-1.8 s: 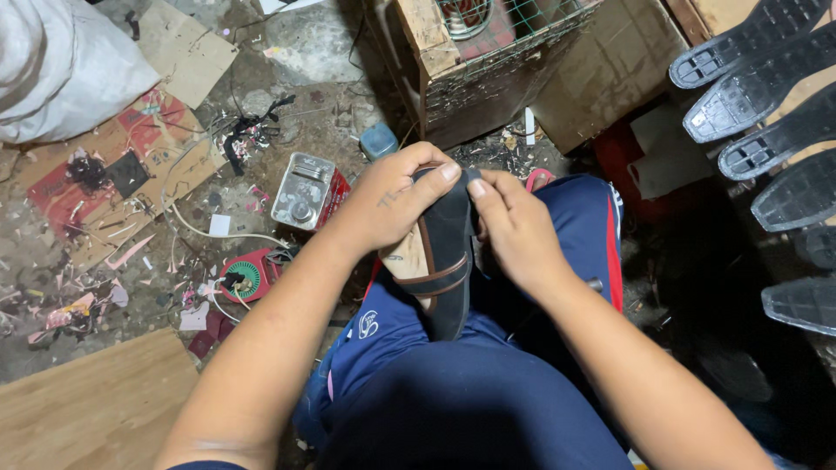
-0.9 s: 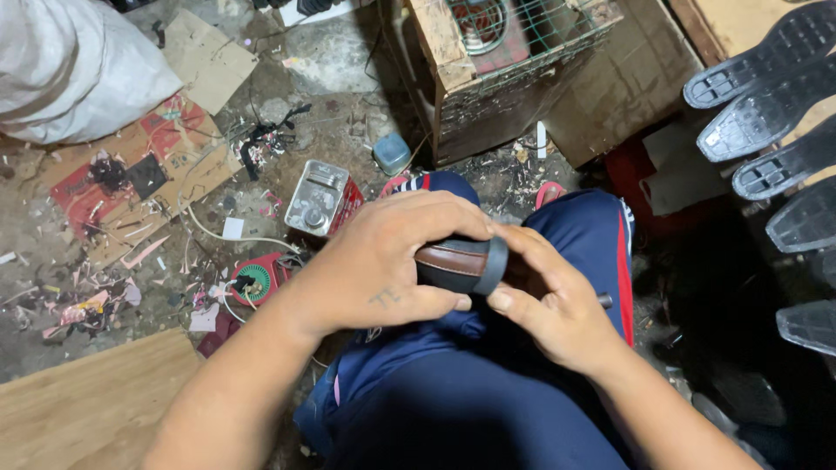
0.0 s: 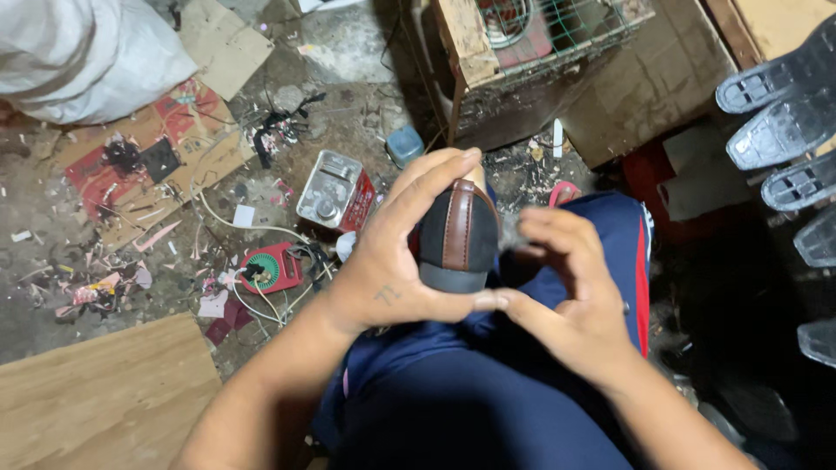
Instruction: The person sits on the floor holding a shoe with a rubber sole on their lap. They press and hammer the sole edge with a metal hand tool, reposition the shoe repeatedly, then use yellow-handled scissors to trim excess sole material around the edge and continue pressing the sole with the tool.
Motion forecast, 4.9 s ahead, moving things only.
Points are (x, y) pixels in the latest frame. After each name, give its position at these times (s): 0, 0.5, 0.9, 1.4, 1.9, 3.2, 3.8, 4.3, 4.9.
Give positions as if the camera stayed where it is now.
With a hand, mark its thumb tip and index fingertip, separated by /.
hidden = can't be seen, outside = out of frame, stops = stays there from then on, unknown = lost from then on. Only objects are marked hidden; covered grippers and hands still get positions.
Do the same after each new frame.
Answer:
black loafer with brown strap on a wooden last: (457, 238) (502, 252) (499, 259) (497, 263) (495, 258) (524, 283) (515, 273) (508, 262) (524, 268)
left hand: (483, 297)/(462, 158) (437, 178)/(467, 129) (449, 185)/(454, 150) (453, 261)/(446, 153) (494, 234)/(473, 124) (534, 285)/(530, 155) (523, 260)/(506, 152) (493, 250)/(475, 151) (507, 255)/(498, 154)
right hand: (499, 303)/(522, 231) (524, 325)/(492, 273) (514, 309)/(491, 268) (516, 320)/(491, 275) (534, 319)/(474, 267) (561, 261)/(578, 166) (565, 277)/(573, 197) outside outside

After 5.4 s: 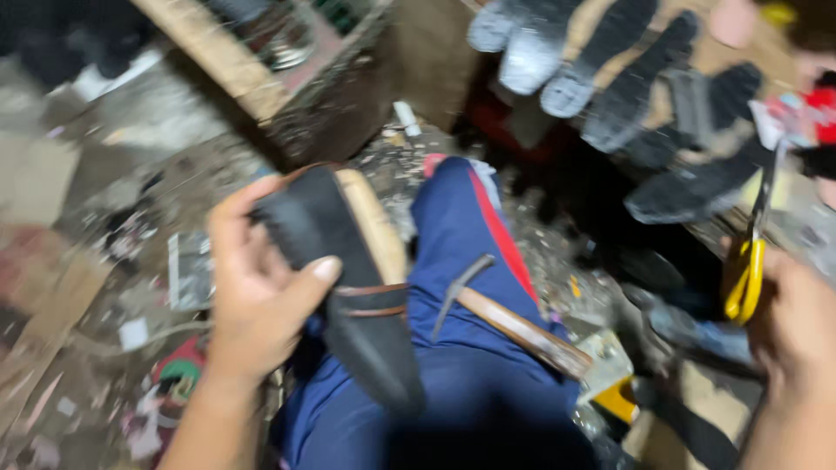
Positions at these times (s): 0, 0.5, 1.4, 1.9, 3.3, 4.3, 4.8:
yellow-handled scissors: (754, 242) (470, 324) (456, 313) (454, 310) (455, 325) stops
left hand: (330, 265)/(271, 179) (322, 270)/(263, 172) (346, 285)/(274, 178) (350, 292)/(280, 184) (344, 295)/(268, 182) (360, 305)/(276, 208) (363, 305)/(281, 217)
right hand: (752, 263)/(727, 256) (486, 350)/(453, 337) (516, 317)/(459, 346) (508, 305)/(467, 348) (500, 382)/(442, 323) (504, 321)/(470, 355) (485, 335)/(482, 352)

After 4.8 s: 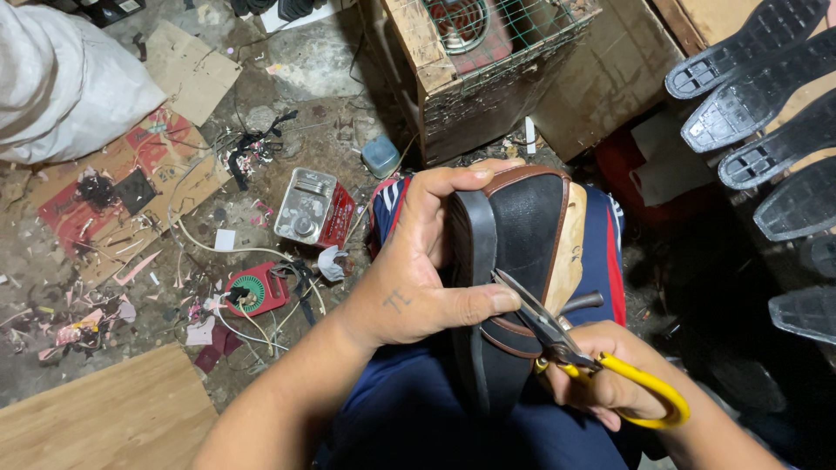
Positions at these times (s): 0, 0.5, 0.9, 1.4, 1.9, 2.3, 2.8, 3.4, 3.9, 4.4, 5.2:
black loafer with brown strap on a wooden last: (512, 277) (497, 275) (508, 275) (510, 276) (497, 273) (499, 280) (497, 280) (492, 283) (483, 278) (484, 278) (476, 280)
yellow-handled scissors: (576, 358) (581, 364) (584, 351) (582, 349) (593, 348) (587, 354) (587, 352) (592, 358) (586, 348) (581, 344) (574, 342)
left hand: (509, 307)/(474, 199) (498, 304)/(467, 177) (511, 301)/(480, 178) (513, 300)/(484, 185) (502, 291)/(471, 166) (503, 286)/(480, 167) (506, 288)/(477, 174) (509, 282)/(470, 170) (501, 270)/(466, 158) (505, 273)/(470, 157) (496, 267)/(448, 163)
right hand: (594, 384)/(570, 397) (626, 418)/(547, 385) (637, 386)/(571, 392) (570, 385)/(582, 378) (591, 399)/(564, 356) (584, 389)/(569, 380) (594, 381)/(565, 386) (589, 382)/(588, 394) (598, 363)/(571, 385) (589, 366)/(563, 378) (576, 354)/(554, 372)

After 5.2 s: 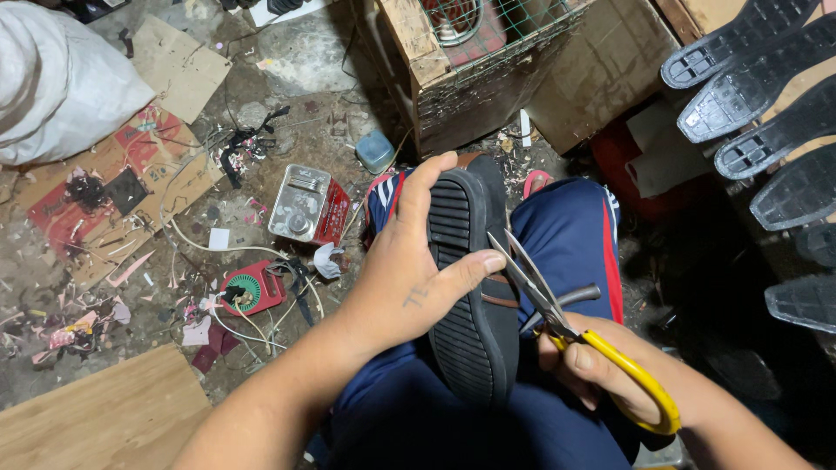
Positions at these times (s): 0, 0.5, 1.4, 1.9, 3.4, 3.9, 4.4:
right hand: (574, 346)/(553, 365) (570, 342)/(553, 365) (565, 343)/(551, 360) (567, 340)/(548, 363) (571, 335)/(558, 376) (561, 342)/(547, 360) (551, 343)/(540, 356)

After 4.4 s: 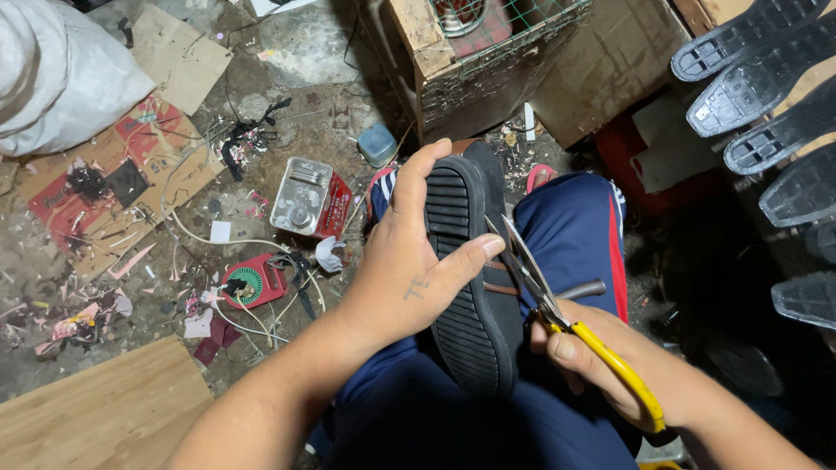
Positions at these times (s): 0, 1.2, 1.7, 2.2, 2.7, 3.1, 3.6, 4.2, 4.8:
black loafer with brown strap on a wooden last: (472, 268) (474, 270) (478, 273) (472, 268) (472, 269) (480, 270) (475, 271) (475, 270) (466, 243)
yellow-handled scissors: (564, 322) (562, 327) (565, 329) (561, 324) (562, 325) (562, 330) (560, 331) (562, 335) (624, 337)
left hand: (493, 246)/(438, 142) (493, 248)/(438, 149) (500, 250)/(447, 148) (493, 245)/(438, 144) (494, 246)/(439, 146) (500, 250)/(451, 148) (494, 250)/(441, 148) (497, 250)/(443, 149) (478, 232)/(441, 122)
right hand: (555, 339)/(544, 352) (547, 342)/(534, 351) (556, 343)/(536, 354) (552, 335)/(532, 348) (550, 336)/(537, 351) (548, 347)/(538, 351) (547, 350)/(533, 349) (542, 346)/(538, 353) (609, 356)/(586, 350)

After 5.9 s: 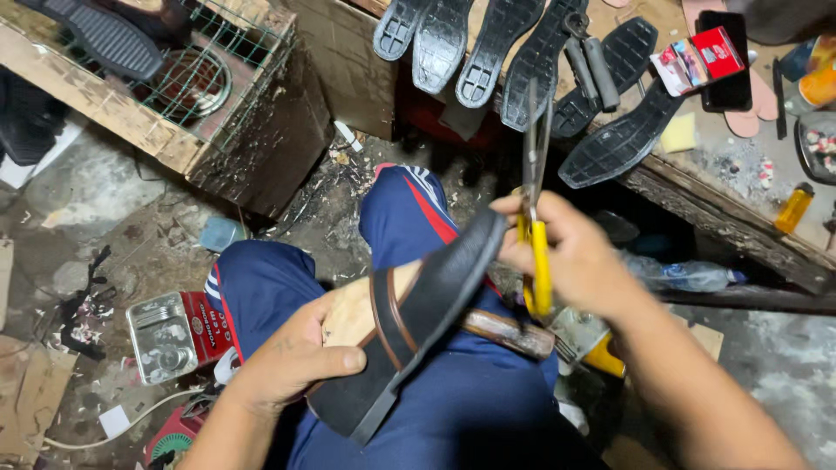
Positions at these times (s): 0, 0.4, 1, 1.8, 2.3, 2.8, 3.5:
black loafer with brown strap on a wooden last: (398, 324) (217, 218) (179, 231) (354, 242) (352, 242) (333, 219) (356, 234)
wooden-handled cobbler's hammer: (503, 332) (503, 332) (503, 332) (460, 302) (452, 313) (449, 298) (439, 275)
left hand: (348, 358)/(388, 282) (239, 292)/(215, 204) (189, 314)/(177, 213) (363, 278)/(351, 237) (356, 276)/(353, 240) (335, 261)/(334, 221) (368, 266)/(346, 230)
right hand: (526, 244)/(522, 204) (602, 173)/(620, 149) unknown

